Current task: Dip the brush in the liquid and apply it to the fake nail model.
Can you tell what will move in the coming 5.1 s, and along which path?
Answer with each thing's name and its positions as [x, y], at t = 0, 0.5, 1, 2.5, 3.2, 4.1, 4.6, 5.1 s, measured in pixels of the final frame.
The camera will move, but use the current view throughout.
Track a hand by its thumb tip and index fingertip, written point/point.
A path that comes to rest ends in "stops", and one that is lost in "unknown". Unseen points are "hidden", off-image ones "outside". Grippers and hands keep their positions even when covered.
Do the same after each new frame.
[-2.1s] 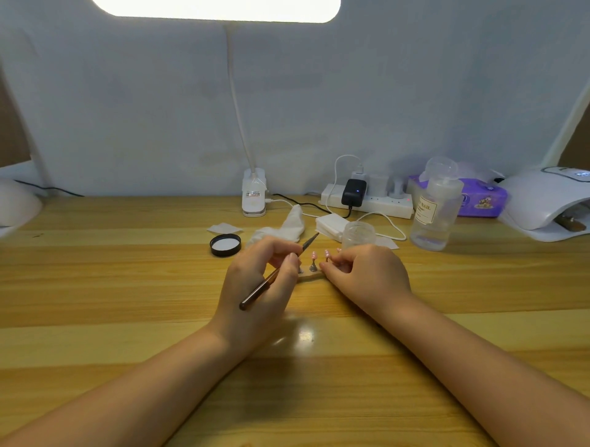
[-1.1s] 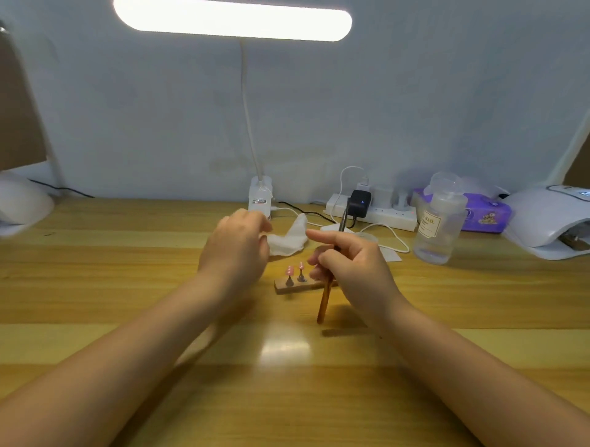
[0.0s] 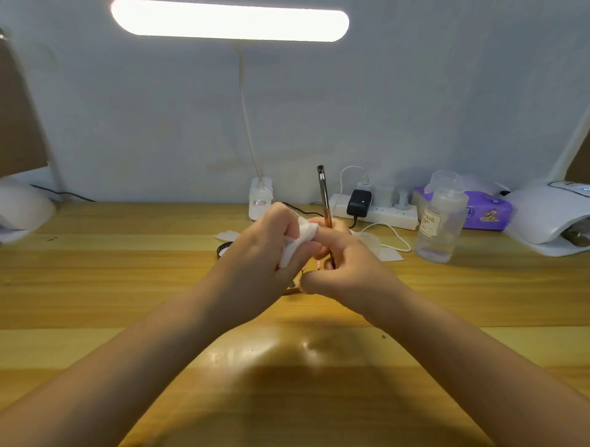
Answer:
brown nail brush: [328, 221] [316, 233] [331, 216] [367, 225] [345, 247] [294, 242] [289, 241] [274, 232]
crumpled white tissue: [297, 241] [301, 297] [301, 284] [241, 232] [296, 253] stops
wooden stand with fake nails: [304, 288] [304, 288] [304, 288] [304, 288] [304, 288] [304, 288] [304, 288] [319, 296]
left hand: [319, 242]/[299, 239] [326, 250]/[321, 276] [293, 216]/[314, 243] [258, 206]/[251, 225] [250, 236]/[265, 227] [300, 269]/[305, 243] [296, 261]/[297, 243] [285, 254]/[285, 229]
right hand: [291, 281]/[282, 245] [296, 302]/[278, 282] [290, 272]/[288, 260] [323, 231]/[324, 229] [340, 205]/[307, 237] [371, 212]/[347, 219] [339, 285]/[339, 259] [343, 307]/[346, 293]

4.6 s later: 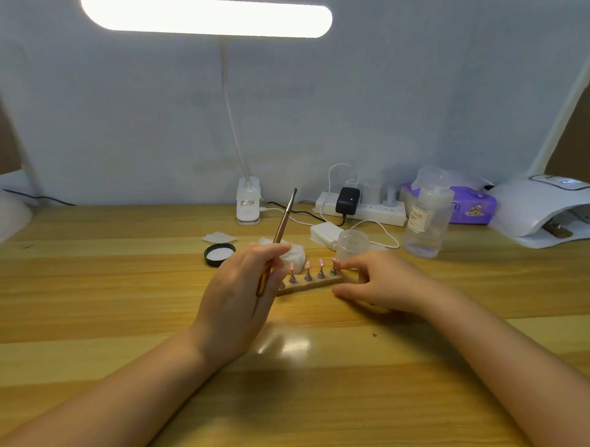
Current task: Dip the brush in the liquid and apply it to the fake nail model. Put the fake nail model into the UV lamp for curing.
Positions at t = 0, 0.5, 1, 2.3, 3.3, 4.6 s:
brown nail brush: [277, 242] [262, 234] [252, 219] [479, 236] [482, 251] [475, 245]
wooden stand with fake nails: [307, 284] [307, 299] [322, 299] [506, 289] [575, 246] [557, 227]
left hand: [284, 262]/[285, 244] [273, 256]/[272, 230] [264, 239]/[261, 216] [482, 246]/[497, 241] [494, 259]/[499, 258] [490, 256]/[499, 252]
right hand: [329, 284]/[329, 258] [333, 306]/[337, 292] [350, 307]/[355, 293] [526, 309]/[542, 310] [577, 255]/outside [553, 187]/[550, 176]

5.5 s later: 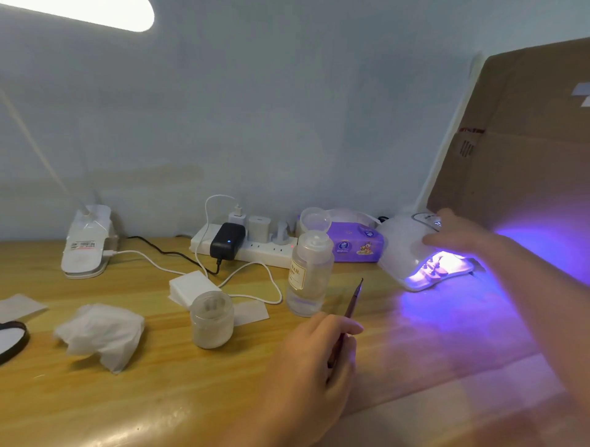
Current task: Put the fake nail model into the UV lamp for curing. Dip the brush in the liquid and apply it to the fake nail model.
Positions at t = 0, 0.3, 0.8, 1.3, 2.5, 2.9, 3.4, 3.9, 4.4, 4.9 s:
brown nail brush: [346, 323] [345, 319] [349, 317] [125, 306] outside outside outside outside outside outside
left hand: [359, 341]/[368, 329] [359, 343]/[365, 325] [343, 339]/[359, 321] outside outside outside outside outside outside outside
right hand: [427, 242]/[437, 221] [421, 274]/[410, 251] [371, 322]/[332, 297] [145, 339]/[95, 281] outside outside outside outside outside outside

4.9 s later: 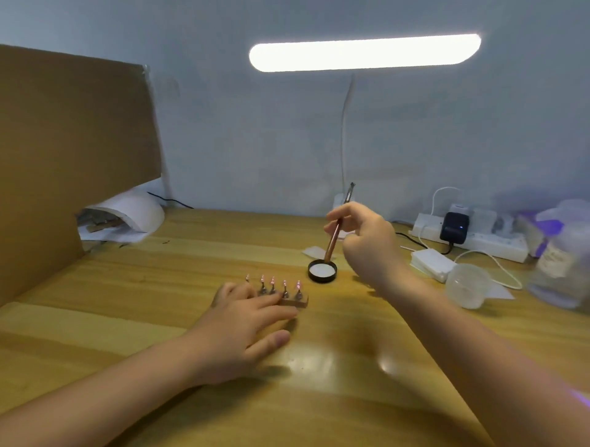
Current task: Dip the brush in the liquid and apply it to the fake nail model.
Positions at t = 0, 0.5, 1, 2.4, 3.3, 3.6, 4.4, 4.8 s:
brown nail brush: [339, 224] [482, 280] [478, 286] [403, 317] [405, 317] [408, 312] [416, 323] [400, 305]
wooden stand with fake nails: [274, 299] [426, 335] [483, 346] stops
small translucent jar: [467, 286] [467, 286] [467, 286] [467, 286] [471, 288] [484, 280] [456, 299] [463, 295]
pink fake nail on a metal peg: [299, 289] [452, 322] [507, 333] stops
left hand: [287, 329]/[300, 307] [443, 374]/[439, 334] [385, 302]/[377, 291] [417, 324]/[420, 309] [421, 321]/[420, 304] [422, 311]/[432, 299] [431, 314]/[438, 310] [404, 291]/[422, 299]
right hand: [355, 239]/[328, 218] [495, 295]/[465, 270] [493, 314]/[466, 279] [479, 283]/[492, 250] [454, 298]/[503, 250] [466, 296]/[514, 236] [439, 320]/[473, 251] [441, 316]/[482, 247]

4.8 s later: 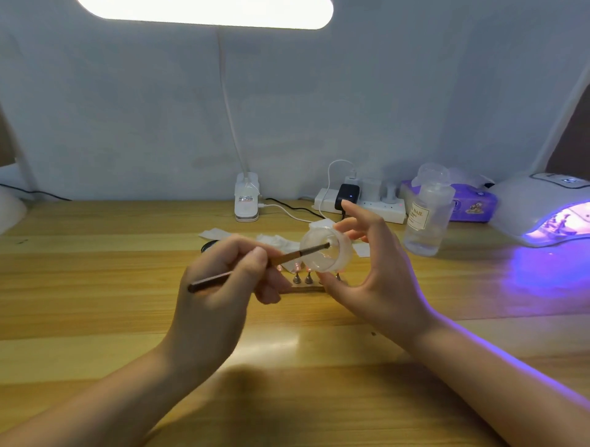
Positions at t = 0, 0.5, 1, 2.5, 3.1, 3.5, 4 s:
brown nail brush: [260, 266] [237, 249] [237, 256] [241, 263] [260, 276] [282, 296] [281, 300]
small translucent jar: [325, 250] [343, 238] [371, 238] [375, 248] stops
pink fake nail on a metal peg: [337, 276] [337, 276] [337, 276] [337, 276] [337, 272] [329, 264] [331, 265]
left hand: [264, 252]/[281, 257] [224, 239]/[252, 240] [226, 246]/[256, 244] [231, 255]/[259, 251] [272, 266]/[283, 259] [295, 289]/[308, 270] [294, 292]/[309, 278]
right hand: [315, 275]/[341, 203] [328, 259]/[365, 195] [356, 245]/[395, 207] [332, 274]/[328, 265] [335, 271]/[330, 270] [332, 266]/[326, 260] [334, 266]/[328, 257]

